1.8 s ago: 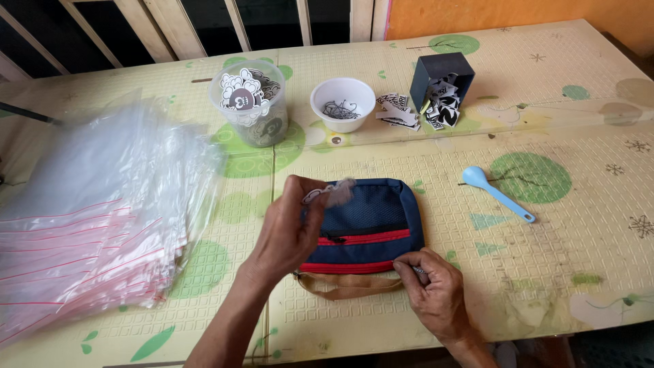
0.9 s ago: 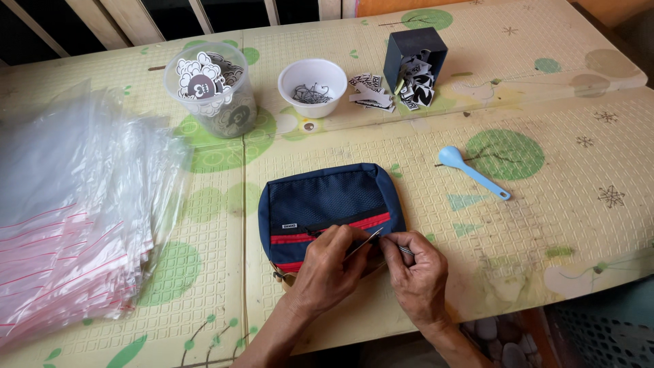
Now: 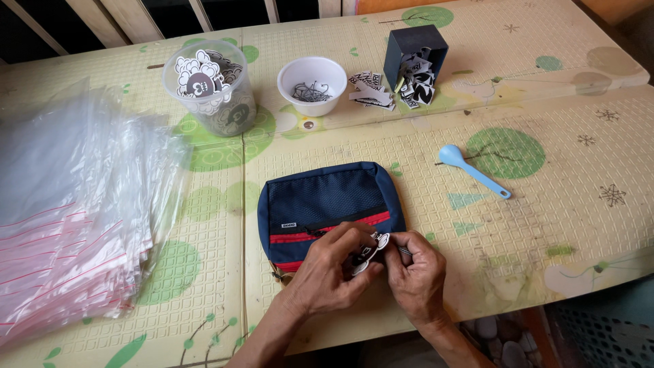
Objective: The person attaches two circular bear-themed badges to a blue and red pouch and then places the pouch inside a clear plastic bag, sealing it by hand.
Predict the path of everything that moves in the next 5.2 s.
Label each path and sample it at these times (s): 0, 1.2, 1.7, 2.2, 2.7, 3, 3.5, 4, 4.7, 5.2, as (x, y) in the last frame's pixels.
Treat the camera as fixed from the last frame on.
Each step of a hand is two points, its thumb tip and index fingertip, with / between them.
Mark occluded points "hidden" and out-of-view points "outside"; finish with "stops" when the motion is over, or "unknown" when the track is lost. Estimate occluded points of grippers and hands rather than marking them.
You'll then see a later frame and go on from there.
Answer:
round brown bear badge: (367, 252) (370, 258) (373, 257) (374, 266) (368, 254) (365, 247) (361, 247) (372, 250) (370, 236) (369, 230)
left hand: (378, 266)/(372, 249) (367, 236)/(366, 215) (367, 232)/(366, 224) (367, 245)/(371, 237) (374, 245)/(375, 251) (368, 255)/(370, 234) (368, 265)/(370, 236) (372, 239)/(370, 240) (377, 244)/(375, 236) (364, 261)/(372, 239)
right hand: (387, 240)/(386, 247) (387, 243)/(384, 248) (388, 244)/(381, 243) (394, 245)/(382, 236) (383, 247)/(384, 252) (380, 243)/(377, 250) (388, 250)/(391, 235) (390, 253)/(387, 244) (384, 243)/(379, 248) (387, 241)/(385, 245)

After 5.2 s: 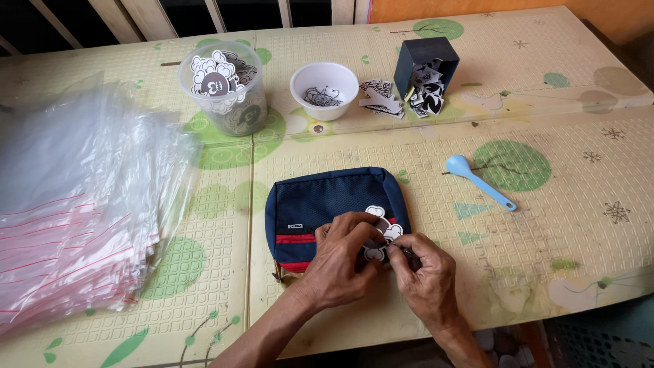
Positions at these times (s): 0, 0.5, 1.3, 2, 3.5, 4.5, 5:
small metal ball chain: hidden hidden (410, 258) (410, 268) (401, 263) stops
left hand: (371, 265)/(380, 243) (391, 254)/(392, 246) (391, 243)/(386, 246) (389, 243)/(384, 246) stops
right hand: (394, 246)/(392, 250) (397, 246)/(395, 253) (420, 259)/(405, 249) (416, 257)/(414, 262) (406, 245)/(404, 245) (402, 253)/(402, 260) (397, 249)/(397, 252)

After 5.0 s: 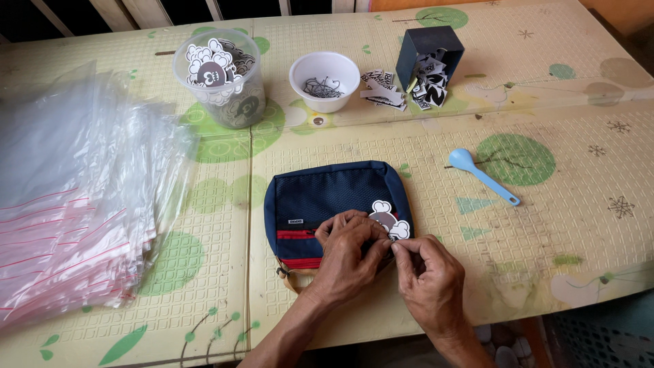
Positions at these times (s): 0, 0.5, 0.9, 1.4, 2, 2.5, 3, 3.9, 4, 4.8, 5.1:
round brown bear badge: (382, 224) (382, 225) (381, 225) (381, 226) (379, 233) (384, 236) stops
small metal ball chain: (399, 255) (401, 260) (402, 264) (406, 259) (399, 258) hidden hidden hidden hidden (403, 298) (397, 301)
left hand: (386, 241)/(382, 247) (384, 238)/(387, 239) (384, 234)/(379, 242) (382, 232)/(376, 240) (373, 229)/(384, 231) (391, 243)/(392, 245) (392, 253)/(392, 242) (395, 261)/(397, 255) (398, 254)/(396, 254) stops
right hand: (398, 245)/(399, 249) (397, 244)/(397, 249) (417, 238)/(411, 236) (409, 273)/(411, 268) (424, 246)/(414, 252) (403, 250)/(395, 247) (403, 248)/(397, 254) (423, 248)/(416, 244) (419, 259)/(410, 251) (406, 271)/(394, 271) (411, 267)/(393, 268)

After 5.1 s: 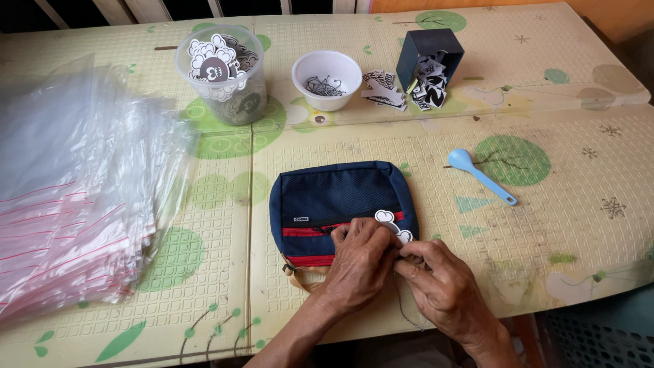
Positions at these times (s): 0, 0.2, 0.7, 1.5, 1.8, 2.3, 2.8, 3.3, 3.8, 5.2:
small metal ball chain: (400, 296) (398, 294) (392, 281) (395, 273) (397, 269) (400, 262) (403, 257) (402, 261) (402, 251) (404, 277)
left hand: (397, 247)/(396, 248) (396, 242)/(391, 245) (394, 241)/(390, 245) (394, 247)/(392, 246) (392, 247)/(391, 245) (392, 247)/(391, 246) (391, 254)/(388, 245) (390, 247)/(388, 247) (372, 253)/(385, 234) (364, 247)/(369, 253)
right hand: (413, 263)/(395, 264) (416, 261)/(394, 259) (409, 256)/(403, 250) (407, 247)/(408, 244) (404, 249)/(399, 238) (409, 249)/(403, 253) (407, 245)/(402, 251) (406, 248)/(399, 250) (413, 253)/(406, 247) (417, 267)/(404, 266)

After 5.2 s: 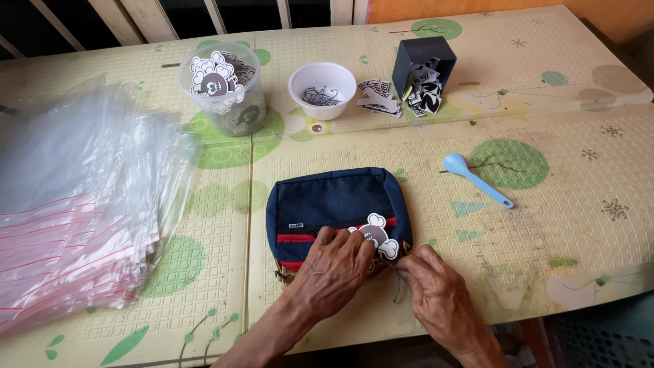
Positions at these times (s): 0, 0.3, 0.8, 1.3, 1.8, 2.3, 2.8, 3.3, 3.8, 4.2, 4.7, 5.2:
navy and red zip pouch: (338, 220) (338, 220) (310, 201) (318, 211) (337, 221) stops
round brown bear badge: (373, 238) (374, 237) (347, 225) (362, 230) (382, 229) (379, 229) (380, 228) (378, 229) (378, 231) (372, 230) stops
small metal ball chain: (398, 281) (397, 274) (351, 267) (379, 263) (407, 259) (396, 258) (395, 271) (398, 270) (391, 273) (403, 261) (402, 254) (410, 238)
left hand: (357, 252)/(361, 258) (383, 258)/(359, 258) (336, 240)/(331, 241) (359, 248)/(353, 252) (381, 246)/(375, 246) (374, 247)/(367, 249) (370, 249)/(363, 247) (374, 253)/(383, 245) (365, 256)/(386, 226) (362, 250)/(382, 232) (360, 248)/(365, 240) (353, 249)/(341, 221)
right hand: (410, 271)/(397, 271) (408, 273)/(400, 277) (395, 273)/(399, 267) (396, 265)/(391, 270) (431, 268)/(429, 271) (404, 257)/(402, 255) (413, 256)/(413, 264) (408, 257)/(407, 257) (404, 256)/(403, 257) (407, 259)/(406, 261) (402, 260)/(412, 273) (415, 256)/(411, 260)

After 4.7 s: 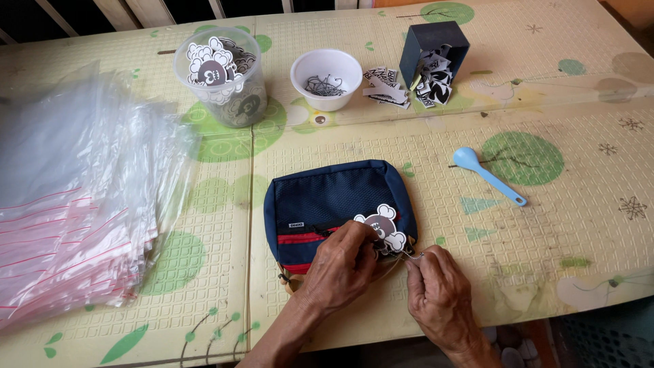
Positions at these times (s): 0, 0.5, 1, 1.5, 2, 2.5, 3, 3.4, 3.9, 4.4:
small metal ball chain: (412, 257) (420, 241) (406, 241) (409, 226) (401, 226) stops
white NAWR text sticker: hidden hidden hidden hidden hidden hidden (407, 99) (371, 138) (347, 191) (337, 186)
left hand: (366, 248)/(372, 240) (360, 249)/(347, 220) (283, 237)/(276, 221) (287, 227)/(281, 208) (286, 224)/(279, 209) (285, 221)/(278, 208) (287, 224)/(279, 208) (317, 183)/(315, 174) (330, 184)/(336, 181) (295, 189)/(291, 177)
right hand: (410, 260)/(420, 274) (424, 257)/(419, 261) (407, 255)/(405, 234) (435, 230)/(425, 213) (408, 109)/(405, 104) (401, 101)/(406, 92) (413, 96)/(411, 97) (384, 140)/(380, 147) (356, 183)/(347, 185) (347, 173)/(344, 179)

